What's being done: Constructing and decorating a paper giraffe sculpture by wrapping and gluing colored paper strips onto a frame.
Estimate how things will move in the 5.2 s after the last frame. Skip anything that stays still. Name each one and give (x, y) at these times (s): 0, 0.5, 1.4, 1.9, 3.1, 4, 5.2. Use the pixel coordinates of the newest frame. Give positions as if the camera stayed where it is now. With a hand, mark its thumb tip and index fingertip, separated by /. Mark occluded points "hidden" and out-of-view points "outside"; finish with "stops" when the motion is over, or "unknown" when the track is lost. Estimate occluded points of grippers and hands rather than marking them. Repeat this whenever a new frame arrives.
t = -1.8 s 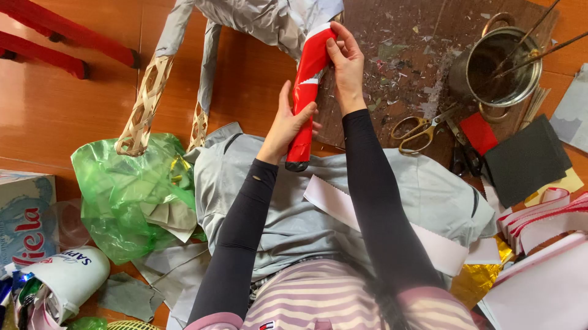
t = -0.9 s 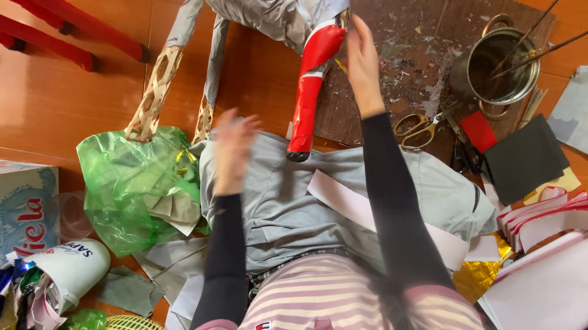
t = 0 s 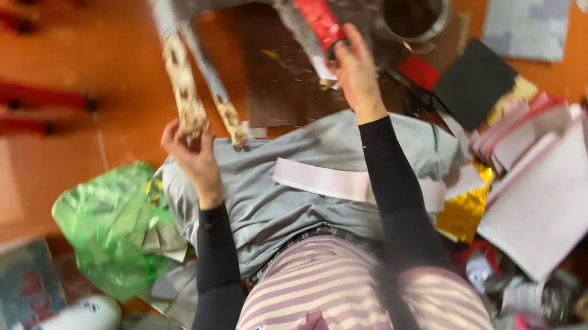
paper-covered bamboo giraffe frame: (234, 11) outside stops
black paper square: (473, 84) (473, 84) (472, 84) (470, 85) (528, 67) (473, 75) (281, 170)
left hand: (206, 128)/(176, 119) (275, 168)/(275, 164) (270, 168)/(272, 166) (270, 168)/(272, 166) (305, 201)/(303, 211) (309, 194)/(306, 203) (283, 185)/(278, 156)
right hand: (340, 45)/(345, 24) (441, 78)/(443, 81) (434, 93)/(437, 94) (431, 90)/(435, 96) (474, 213)/(419, 216) (426, 86)/(431, 88) (307, 152)/(296, 145)

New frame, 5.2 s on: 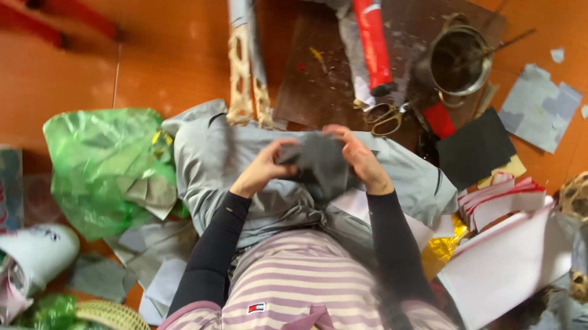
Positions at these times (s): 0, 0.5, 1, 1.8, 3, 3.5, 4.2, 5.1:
paper-covered bamboo giraffe frame: (299, 14) (299, 14) (299, 14) (299, 14) (299, 14) (267, 58) (267, 55) (268, 65)
black paper square: (314, 163) (252, 156) (282, 155) (266, 134) (246, 102) (273, 105) (278, 104) (267, 106)
black paper square: (333, 179) (319, 166) (353, 84) (358, 80) stops
left hand: (295, 175)/(299, 144) (237, 162)/(226, 136) (267, 163)/(258, 143) (234, 137)/(259, 132) (263, 113)/(259, 106) (279, 86)/(264, 71) (286, 94)/(280, 83) (281, 93)/(282, 91)
right hand: (334, 153)/(325, 142) (325, 167)/(320, 155) (328, 110)/(333, 99) (295, 129)/(297, 102) (274, 99)/(280, 100) (278, 90)/(282, 97) (283, 112)/(289, 107) (286, 111)/(280, 92)

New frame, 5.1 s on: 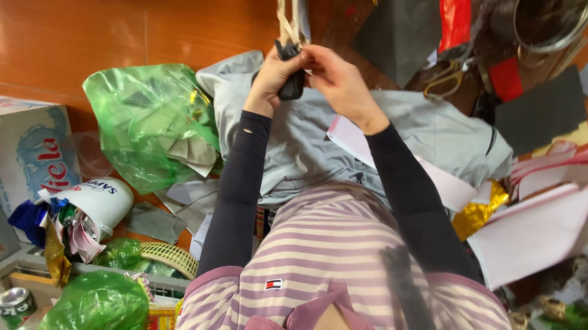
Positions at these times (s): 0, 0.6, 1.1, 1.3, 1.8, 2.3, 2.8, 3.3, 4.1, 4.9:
paper-covered bamboo giraffe frame: (291, 18) (285, 9) outside outside outside outside outside outside outside outside
black paper square: (290, 75) (293, 80) (296, 90) (295, 91) (310, 89) (297, 90) (287, 94) (289, 91) (297, 96) (297, 98)
red paper strip with white back: (418, 172) (398, 183) (453, 183) (530, 92) (533, 130) (526, 77) (359, 80) (344, 67) (362, 73) (368, 67)
left hand: (305, 53)/(305, 48) (291, 55)/(297, 53) (283, 59)/(294, 50) (281, 58)/(295, 53) (290, 56)/(301, 66) (287, 56)/(297, 44) (252, 52)/(270, 38) (274, 67)/(279, 67) (279, 74)/(281, 56) (317, 73)/(305, 53)
right hand: (310, 78)/(305, 54) (355, 159)/(363, 128) (390, 130)/(389, 121) (507, 78)/(508, 73) (520, 3)/outside (540, 24)/outside (298, 82)/(277, 72) (333, 83)/(327, 90) (331, 68)/(324, 67) (297, 44)/(300, 68)

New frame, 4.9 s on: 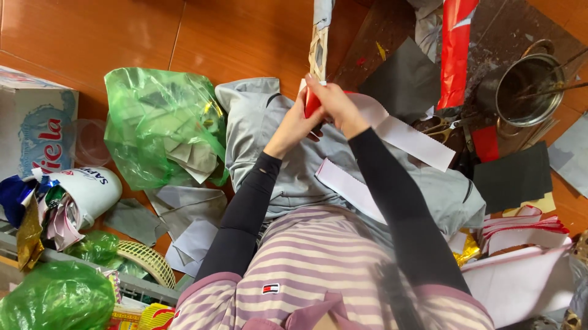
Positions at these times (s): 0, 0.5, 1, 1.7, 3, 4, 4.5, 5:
paper-covered bamboo giraffe frame: (321, 32) (327, 28) (316, 30) (315, 32) outside outside outside outside
red paper strip with white back: (372, 112) (355, 95) (308, 77) (354, 59) (274, 54) (326, 59) (305, 77) (330, 40)
left hand: (325, 107)/(317, 87) (309, 100)/(280, 68) (293, 119)/(291, 119) (315, 79)/(301, 51) (267, 36)/(231, 10) (317, 82)/(297, 58) (312, 70)/(271, 32) (328, 37)/outside
right hand: (310, 78)/(308, 99) (314, 78)/(305, 72) (303, 80)/(303, 73) (329, 81)/(323, 81) (309, 58)/(306, 58) (320, 66)/(314, 63) (316, 43)/(297, 51) (329, 50)/(325, 56)

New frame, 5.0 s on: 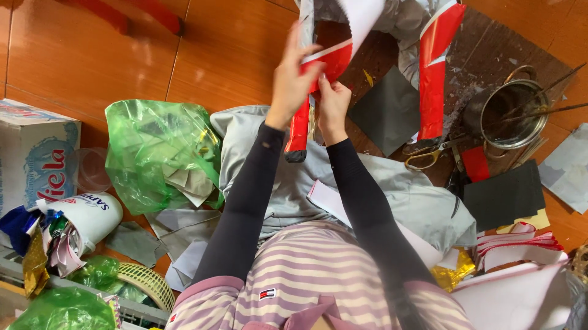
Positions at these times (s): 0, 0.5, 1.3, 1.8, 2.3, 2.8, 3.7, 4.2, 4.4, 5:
paper-covered bamboo giraffe frame: (377, 18) (363, 11) (368, 5) (363, 4) outside (372, 6) (371, 9) (373, 9) (366, 15) (361, 25)
red paper strip with white back: (322, 69) (305, 86) (295, 98) (304, 67) (300, 85) (305, 86) (293, 95) (294, 93) (293, 97) (295, 109)
thin glue stick brush: (544, 112) (544, 112) (544, 112) (544, 112) (544, 112) (544, 112) (572, 118) (515, 157) (470, 148) (465, 119)
left hand: (319, 67)/(298, 25) (304, 88)/(291, 66) (312, 30)/outside (309, 69)/(287, 42) (317, 87)/(290, 37) (300, 38)/(260, 2) (295, 33)/(298, 34) (292, 32)/(295, 27) (295, 35)/(299, 18) (289, 44)/(294, 27)
right hand: (322, 77)/(318, 82) (306, 70)/(305, 70) (302, 63)/(314, 51) (315, 65)/(311, 70) (297, 31)/(290, 46) (320, 33)/(315, 21) (552, 114)/(570, 90) (521, 185)/(526, 178) (455, 173)/(471, 166) (459, 152)/(447, 148)

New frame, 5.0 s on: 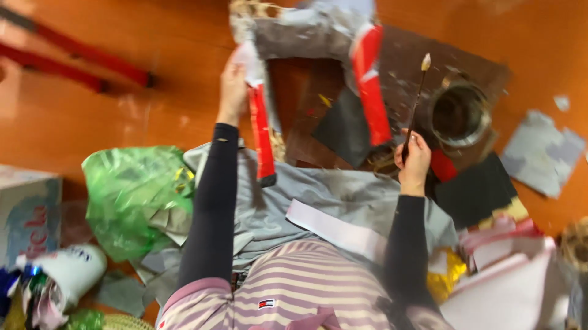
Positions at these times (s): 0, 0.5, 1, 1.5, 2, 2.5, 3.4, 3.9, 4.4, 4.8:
paper-covered bamboo giraffe frame: (303, 39) (305, 33) (307, 31) (306, 29) (303, 20) (309, 16) (313, 25) (313, 60) (309, 94) (260, 73)
black paper square: (267, 181) (267, 181) (267, 181) (267, 181) (267, 181) (267, 181) (288, 162) (318, 200) (316, 196) (315, 194)
black paper square: (342, 128) (342, 128) (342, 128) (342, 128) (342, 128) (342, 128) (342, 128) (342, 128) (342, 128) (361, 134)
red paper strip with white back: (259, 119) (265, 119) (264, 117) (264, 109) (263, 104) (268, 117) (278, 96) (290, 129) (384, 148) (320, 143)
thin glue stick brush: (415, 108) (277, 90) (437, 63) (455, 143) stops
left hand: (244, 62)/(246, 48) (247, 74)/(244, 54) (254, 75)/(247, 42) (245, 46)/(263, 45) (257, 59)/(241, 45) (261, 65)/(246, 50) (263, 141)/(263, 132) (294, 163)/(293, 149) (253, 206)/(270, 167) (311, 160)/(309, 139)
right hand: (413, 135)/(402, 133) (293, 108)/(287, 96) (421, 107)/(423, 88) (327, 108)/(329, 112) (274, 69)/(276, 74) (254, 49)/(260, 61) (276, 124)/(275, 114) (297, 158)/(288, 134) (389, 189)/(370, 157) (339, 150)/(342, 144)

